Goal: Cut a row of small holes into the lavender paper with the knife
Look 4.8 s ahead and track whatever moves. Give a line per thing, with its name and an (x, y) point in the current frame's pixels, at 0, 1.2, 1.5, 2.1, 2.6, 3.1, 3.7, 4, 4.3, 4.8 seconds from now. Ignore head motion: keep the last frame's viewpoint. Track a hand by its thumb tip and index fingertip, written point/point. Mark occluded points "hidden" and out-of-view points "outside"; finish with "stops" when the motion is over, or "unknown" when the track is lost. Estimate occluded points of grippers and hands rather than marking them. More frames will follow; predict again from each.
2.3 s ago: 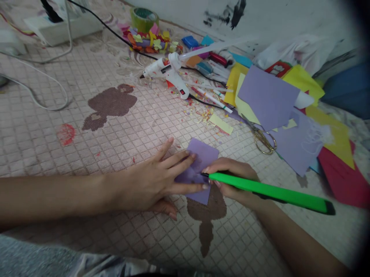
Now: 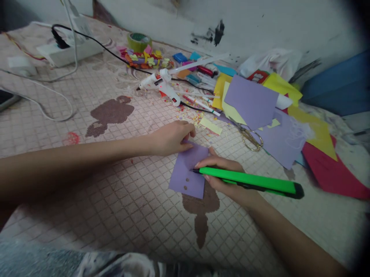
small lavender paper card: (190, 170) (187, 171) (186, 169) (187, 169) (187, 169) (187, 169) (186, 169) (186, 170) (186, 172) (182, 172)
green utility knife: (247, 180) (244, 178) (243, 171) (243, 169) (244, 170) (246, 172) (246, 176) stops
left hand: (189, 145)/(191, 140) (182, 171)/(183, 167) (175, 209)/(194, 186) (176, 207)/(196, 186) (177, 208)/(196, 187) (177, 209)/(197, 187) (177, 183)/(187, 173) (187, 160)/(191, 159) (197, 154)/(196, 154) (188, 152)/(185, 153)

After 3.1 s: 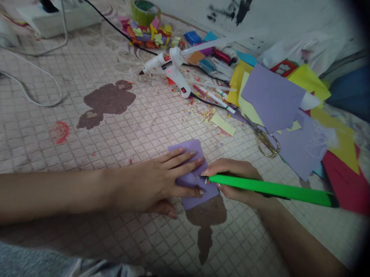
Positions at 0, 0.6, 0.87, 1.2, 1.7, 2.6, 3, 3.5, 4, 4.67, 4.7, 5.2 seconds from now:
small lavender paper card: (193, 173) (193, 175) (193, 176) (192, 176) (187, 176) (189, 176) (188, 176) stops
green utility knife: (268, 189) (270, 195) (272, 196) (273, 198) (271, 199) (269, 200) (269, 200) (271, 200) (271, 201) (271, 198) (271, 197) (269, 192)
left hand: (179, 218)/(203, 195) (182, 191)/(194, 181) (194, 165)/(200, 163) (206, 157)/(204, 157) (195, 154)/(192, 155) (176, 214)/(199, 192) (178, 214)/(200, 193) (178, 215)/(200, 192) (189, 165)/(192, 163) (186, 156)/(180, 159) (187, 157)/(182, 160) (189, 184)/(188, 181)

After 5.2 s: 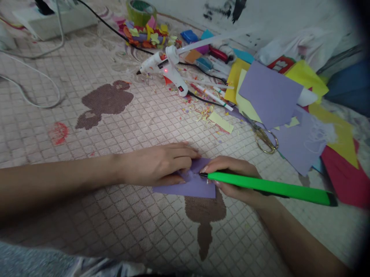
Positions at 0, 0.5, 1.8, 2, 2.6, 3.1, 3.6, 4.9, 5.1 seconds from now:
green utility knife: (267, 187) (266, 186) (267, 185) (267, 186) (267, 190) (268, 199) (267, 189) (274, 195) (271, 196)
left hand: (188, 181)/(187, 178) (188, 182)/(198, 172) (189, 183)/(197, 173) (190, 182)/(198, 172) (190, 183)/(198, 173) (190, 184)/(199, 174) (190, 183)/(199, 173) stops

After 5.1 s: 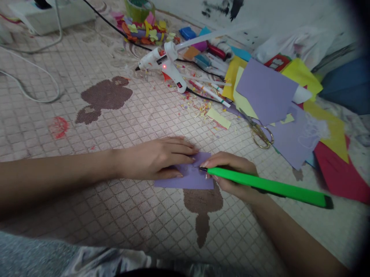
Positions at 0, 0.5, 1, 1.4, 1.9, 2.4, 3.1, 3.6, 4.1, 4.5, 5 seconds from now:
green utility knife: (264, 185) (263, 185) (263, 185) (262, 185) (260, 189) (265, 187) (264, 187) (264, 187) (264, 188) (283, 197) (265, 173)
left hand: (187, 177)/(198, 164) (187, 177)/(197, 164) (187, 177)/(198, 166) (186, 177)/(199, 167) (187, 177)/(198, 166) (186, 176)/(198, 167) (185, 176)/(198, 167) (185, 176)/(197, 166) (186, 177)/(197, 166) (186, 176)/(195, 158) (183, 173)/(182, 164)
right hand: (212, 173)/(205, 170) (211, 173)/(204, 170) (211, 173)/(204, 169) (211, 173)/(204, 171) (209, 179)/(202, 173) (210, 170)/(204, 169) (209, 171)/(204, 169) (210, 171)/(203, 169) (211, 171)/(205, 169) (221, 172)/(216, 165) (220, 163)/(221, 154)

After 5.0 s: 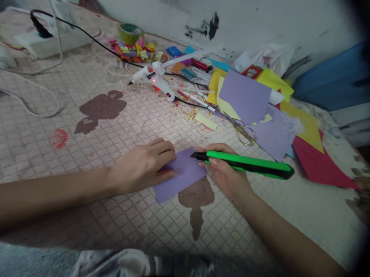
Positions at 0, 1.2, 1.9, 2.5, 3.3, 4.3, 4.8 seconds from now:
green utility knife: (243, 163) (244, 177) (238, 166) (238, 167) (243, 175) (248, 178) (246, 182)
left hand: (176, 172)/(174, 164) (176, 175)/(192, 164) stops
right hand: (207, 159)/(207, 151) (202, 169)/(195, 164) (200, 169)/(192, 165) (198, 169)/(191, 166) (202, 169)/(194, 165) (203, 170)/(197, 163) (201, 173)/(195, 165)

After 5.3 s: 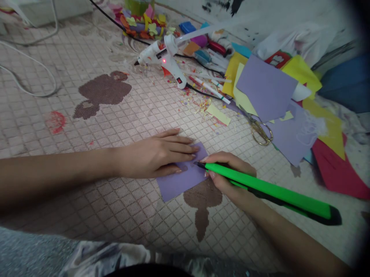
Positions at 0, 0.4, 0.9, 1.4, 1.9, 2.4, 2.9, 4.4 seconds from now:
green utility knife: (264, 189) (266, 198) (284, 195) (299, 179) (286, 172) (268, 157) (252, 168) (244, 164)
left hand: (183, 170)/(199, 162) (183, 171)/(199, 163) (184, 168)/(197, 152) (177, 151)/(188, 146) (178, 158)/(187, 150) (170, 169)/(180, 148) (177, 168)/(190, 140) (175, 167)/(194, 143)
right hand: (210, 172)/(204, 163) (208, 173)/(201, 165) (224, 170)/(222, 161) (250, 172)/(246, 164) (249, 162)/(249, 154) (226, 151)/(226, 143) (199, 159)/(191, 151) (197, 161)/(188, 156)

